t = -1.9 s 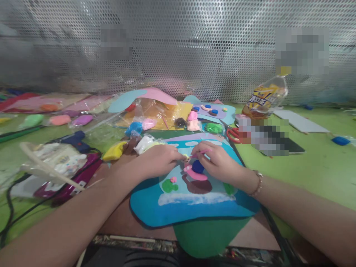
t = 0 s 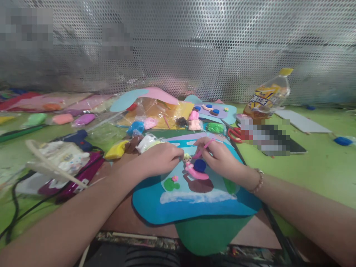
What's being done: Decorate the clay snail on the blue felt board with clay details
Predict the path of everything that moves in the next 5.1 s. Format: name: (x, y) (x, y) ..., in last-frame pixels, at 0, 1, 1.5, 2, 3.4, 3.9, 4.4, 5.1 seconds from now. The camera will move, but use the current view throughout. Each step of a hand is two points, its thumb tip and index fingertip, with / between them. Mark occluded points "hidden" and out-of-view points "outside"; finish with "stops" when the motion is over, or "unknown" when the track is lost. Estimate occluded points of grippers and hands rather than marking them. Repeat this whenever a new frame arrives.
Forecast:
left hand: (176, 158)/(177, 164) (176, 158)/(181, 161) (175, 150)/(180, 153) (176, 152)/(180, 155) (175, 154)/(179, 157) (176, 154)/(179, 158) (177, 154)/(179, 158) (175, 155)/(178, 160)
right hand: (202, 148)/(195, 147) (201, 149)/(195, 147) (194, 153)/(187, 157) (194, 155)/(187, 159) (196, 156)/(189, 159) (197, 158)/(190, 161) stops

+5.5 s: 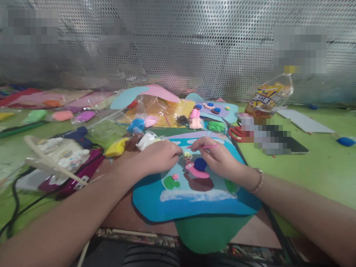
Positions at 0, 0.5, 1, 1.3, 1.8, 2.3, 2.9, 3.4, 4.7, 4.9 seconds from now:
left hand: (176, 155)/(182, 159) (178, 159)/(179, 164) (178, 158)/(183, 160) (177, 158)/(182, 161) (174, 159)/(178, 164) (176, 159)/(181, 163) (178, 160)/(184, 164) (177, 160)/(184, 166) (181, 156)/(174, 158) (181, 156)/(175, 158)
right hand: (200, 150)/(193, 150) (201, 150)/(195, 151) (202, 149)/(195, 151) (202, 150)/(196, 152) (200, 147)/(195, 151) (199, 148)/(192, 152) (201, 147)/(193, 151) (200, 149)/(193, 152) (201, 143)/(198, 145) (201, 143)/(200, 148)

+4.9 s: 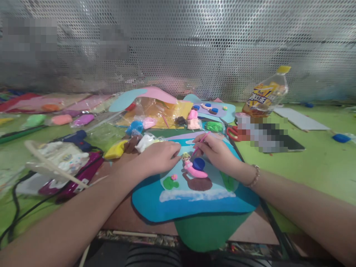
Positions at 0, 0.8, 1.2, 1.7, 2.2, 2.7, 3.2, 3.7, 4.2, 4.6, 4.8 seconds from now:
pink clay sculpting tool: (199, 146) (203, 142) (206, 156) (205, 160) (210, 150) (203, 154) (200, 158) (202, 161) (204, 161) stops
left hand: (179, 157)/(174, 158) (181, 150)/(182, 149) (187, 153)/(182, 154) (189, 158)/(179, 162) (181, 148)/(178, 153) (177, 146)/(183, 148) (177, 149)/(182, 151) (179, 149)/(182, 152) (177, 149)/(181, 151) stops
right hand: (199, 143)/(198, 148) (200, 143)/(197, 148) (192, 153)/(192, 155) (188, 155)/(190, 164) (195, 145)/(196, 150) (193, 151)/(191, 156) (194, 154)/(184, 157) (193, 158)/(184, 157) (194, 156)/(185, 157) (196, 153)/(185, 154) (198, 151)/(186, 152)

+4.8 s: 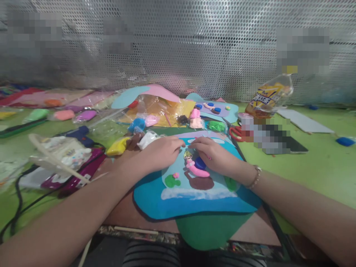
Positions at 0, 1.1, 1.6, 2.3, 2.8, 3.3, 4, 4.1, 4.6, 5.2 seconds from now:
pink clay sculpting tool: (207, 157) hidden hidden hidden (218, 154) (213, 167) (207, 146) (208, 146) (211, 150) (210, 153)
left hand: (177, 149)/(184, 149) (179, 151)/(184, 155) (178, 151)/(184, 154) (179, 149)/(186, 149) (185, 152)/(187, 149) (184, 151)/(188, 147) (188, 152)/(192, 150) (187, 154)/(191, 152) (177, 146)/(184, 147) (181, 152)/(186, 155)
right hand: (200, 150)/(188, 150) (196, 160)/(188, 158) (195, 158)/(187, 156) (200, 153)/(188, 151) (199, 153)/(198, 151) (200, 162)/(192, 166) (201, 150)/(201, 149) (202, 151)/(202, 148) (198, 150)/(192, 149) (196, 154)/(191, 157)

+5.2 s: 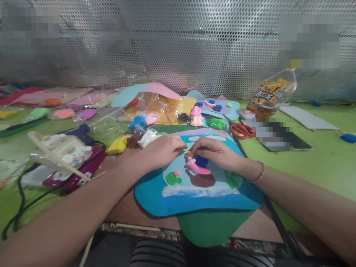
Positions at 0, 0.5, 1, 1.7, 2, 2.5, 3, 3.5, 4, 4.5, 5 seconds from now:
pink clay sculpting tool: (211, 151) (211, 148) (206, 146) (205, 144) (206, 144) (205, 146) (205, 144) stops
right hand: (197, 152)/(192, 155) (199, 151)/(195, 153) (199, 148)/(195, 148) stops

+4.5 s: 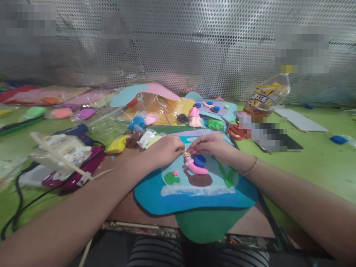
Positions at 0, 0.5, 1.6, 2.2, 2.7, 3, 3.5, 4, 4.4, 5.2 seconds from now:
pink clay sculpting tool: (201, 143) (200, 144) (203, 140) (204, 145) (209, 151) (208, 153) (212, 148) stops
left hand: (183, 151)/(184, 154) (183, 150)/(184, 154) (185, 144)/(187, 147) (172, 144)/(181, 148) (181, 150)/(182, 152) (182, 153)/(187, 157) (178, 155)/(188, 155) (177, 156)/(189, 158) (179, 152)/(192, 152) (176, 153)/(188, 157)
right hand: (194, 149)/(191, 148) (196, 148)/(192, 147) (197, 141)/(195, 139) (199, 146)/(192, 147) (200, 150)/(191, 153) (199, 153)/(190, 157) (202, 144)/(193, 146) (201, 146)/(193, 148) stops

